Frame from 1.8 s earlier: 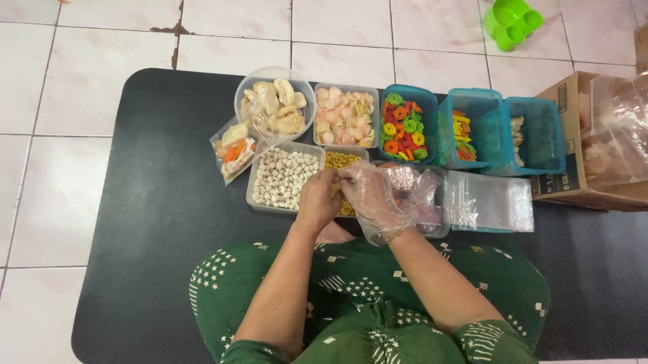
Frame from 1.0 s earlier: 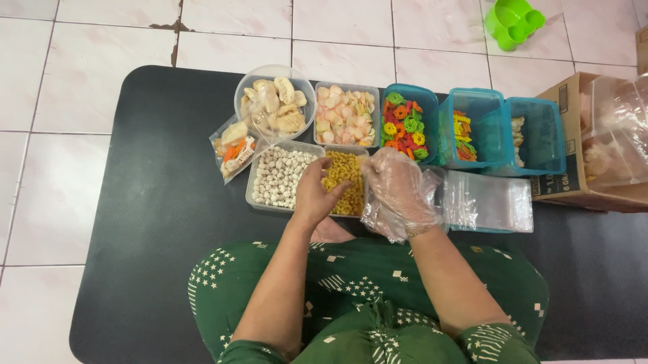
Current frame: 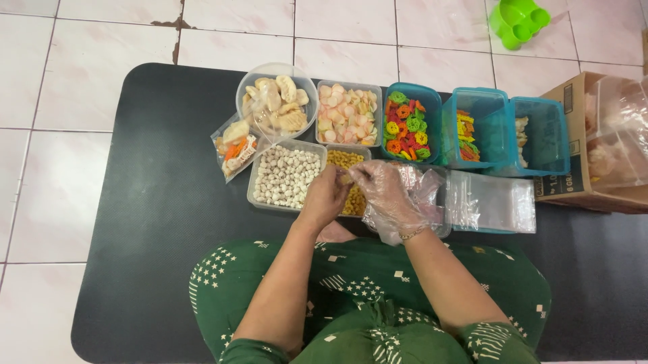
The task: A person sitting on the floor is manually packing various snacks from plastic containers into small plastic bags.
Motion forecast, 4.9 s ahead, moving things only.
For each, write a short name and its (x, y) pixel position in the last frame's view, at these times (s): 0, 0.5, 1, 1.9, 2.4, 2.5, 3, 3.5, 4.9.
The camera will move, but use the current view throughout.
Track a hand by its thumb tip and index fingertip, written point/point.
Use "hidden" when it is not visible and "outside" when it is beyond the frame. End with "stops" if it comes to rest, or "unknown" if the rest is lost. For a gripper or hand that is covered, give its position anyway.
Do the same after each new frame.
small clear bag of yellow snacks: (344, 181) (333, 178) (339, 179) (342, 182) (336, 179) (335, 179) (329, 177) (331, 177) (344, 183)
left hand: (348, 188)/(344, 174) (338, 181)/(334, 171) (339, 181)/(336, 174) (345, 188)/(340, 182) (343, 190)/(340, 179) (342, 187)/(339, 179) (332, 175)/(328, 164) (342, 177)/(329, 166) (343, 187)/(342, 179)
right hand: (350, 173)/(352, 172) (329, 185)/(334, 184) (353, 178)/(347, 171) (345, 181)/(341, 175) (341, 183)/(347, 180) (340, 184)/(344, 182) (354, 172)/(354, 165) (339, 188)/(343, 189) (346, 177)/(343, 172)

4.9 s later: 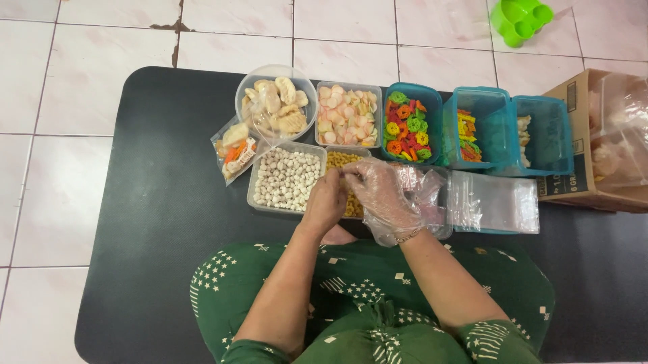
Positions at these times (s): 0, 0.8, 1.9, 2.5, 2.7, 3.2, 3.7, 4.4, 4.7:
left hand: (343, 188)/(342, 179) (350, 196)/(344, 181) (352, 190)/(345, 169) (356, 197)/(354, 186) (364, 206)/(356, 176) (358, 194)/(347, 180) (346, 180)/(335, 179) (341, 183)/(338, 171) (345, 190)/(342, 177)
right hand: (345, 178)/(342, 173) (346, 185)/(351, 180) (363, 185)/(368, 184) (362, 189)/(365, 182) (356, 188)/(358, 183) (366, 167)/(364, 169) (338, 177)/(342, 188) (355, 176)/(355, 168) (348, 187)/(344, 173)

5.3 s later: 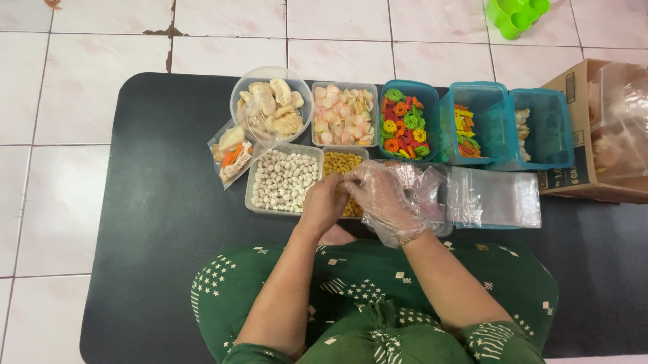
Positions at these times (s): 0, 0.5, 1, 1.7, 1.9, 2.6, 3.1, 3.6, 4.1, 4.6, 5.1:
small clear bag of yellow snacks: (344, 185) (349, 184) (342, 179) (338, 182) (341, 182) (345, 186) (345, 188) (348, 188) (348, 194) (358, 206) (393, 245)
left hand: (345, 195)/(342, 182) (355, 195)/(354, 183) (349, 194)/(344, 178) (350, 184)/(340, 181) (351, 184)/(341, 183) (355, 194)/(345, 184) (355, 195)/(345, 186) (355, 198)/(352, 184) (356, 200)/(357, 186) (360, 212)/(359, 200) (399, 265)/(399, 250)
right hand: (348, 187)/(345, 182) (358, 187)/(359, 182) (360, 176)/(356, 173) (349, 188)/(353, 189) (357, 174)/(358, 169) (349, 182)/(348, 180) (351, 185)/(345, 178) (349, 188)/(347, 179) (348, 192)/(347, 184) (368, 206)/(369, 199) (409, 237)/(410, 232)

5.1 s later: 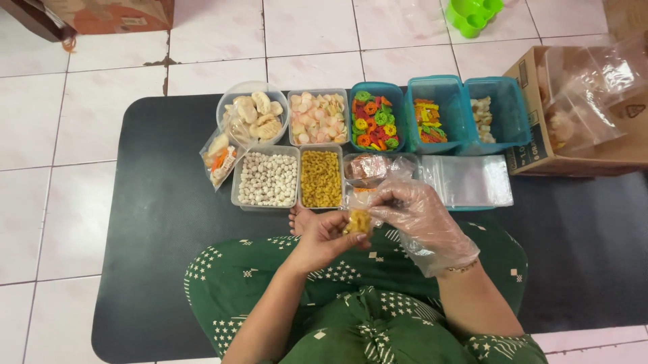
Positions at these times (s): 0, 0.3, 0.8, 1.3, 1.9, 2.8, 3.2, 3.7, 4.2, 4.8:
small clear bag of yellow snacks: (358, 221) (371, 235) (381, 243) (380, 246) (381, 250) (383, 250) (384, 252) (383, 253) (377, 245) (379, 246)
left hand: (365, 240)/(365, 227) (378, 253)/(377, 240) (384, 258)/(380, 229) (385, 257)/(381, 229) (380, 243)/(381, 226) (376, 241)/(375, 237) (381, 242)/(381, 239) (376, 242)/(374, 241) (385, 252)/(381, 238) (386, 255)/(381, 242)
right hand: (371, 213)/(371, 208) (387, 229)/(381, 227) (395, 237)/(387, 231) (392, 242)/(384, 238) (389, 238)/(392, 236) (390, 239)/(399, 243) (390, 237)/(398, 244) (387, 237)/(393, 244) (383, 242)/(390, 239) (387, 235)/(395, 245)

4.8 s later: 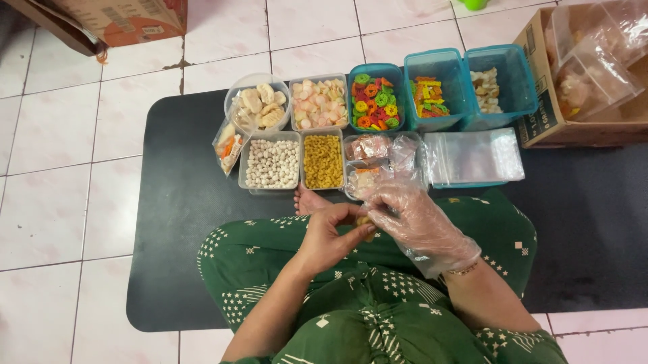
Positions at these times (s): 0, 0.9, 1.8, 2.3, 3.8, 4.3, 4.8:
small clear bag of yellow snacks: (364, 221) (361, 222) (352, 207) (353, 204) (362, 157) (312, 159) (304, 151)
left hand: (375, 232)/(371, 219) (370, 224)/(366, 214) (343, 197)/(346, 194) (356, 208)/(350, 197) (271, 167)/(269, 164) (285, 172)/(280, 169) (281, 170)/(278, 168)
right hand: (367, 208)/(376, 218) (368, 214)/(381, 213) (360, 225)/(366, 216) (357, 216)/(369, 217) (362, 168)/(370, 160) (320, 167)/(321, 159) (315, 152)/(313, 152)

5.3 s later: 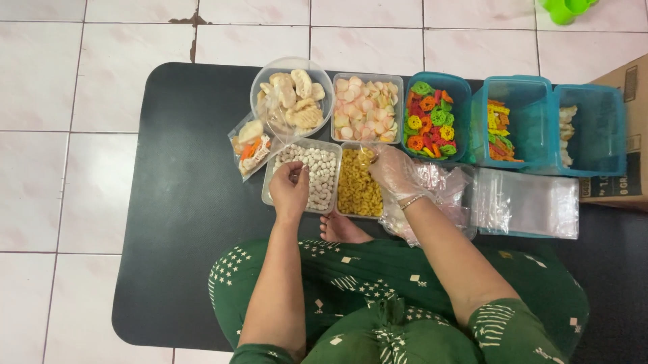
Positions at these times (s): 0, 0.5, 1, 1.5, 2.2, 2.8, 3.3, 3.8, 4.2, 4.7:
small empty clear plastic bag: hidden hidden hidden hidden (455, 205) (465, 198) (485, 198) (394, 205) (370, 200) (363, 195)
left hand: (304, 169)/(300, 166) (309, 172)/(304, 167) (313, 174)/(307, 169) (312, 174)/(308, 169) (316, 176)/(311, 171) (317, 176)/(312, 171) (318, 176)/(314, 171) (357, 190)/(353, 183) (358, 197)/(357, 192) (362, 185)/(358, 183)
right hand: (367, 164)/(370, 154) (396, 165)/(401, 150) (416, 195)/(428, 178) (452, 185)/(455, 180) (461, 206)/(461, 207) (473, 197)/(467, 193) (494, 193)/(498, 189) (395, 195)/(400, 190) (372, 182)/(370, 187) (364, 183)/(364, 181)

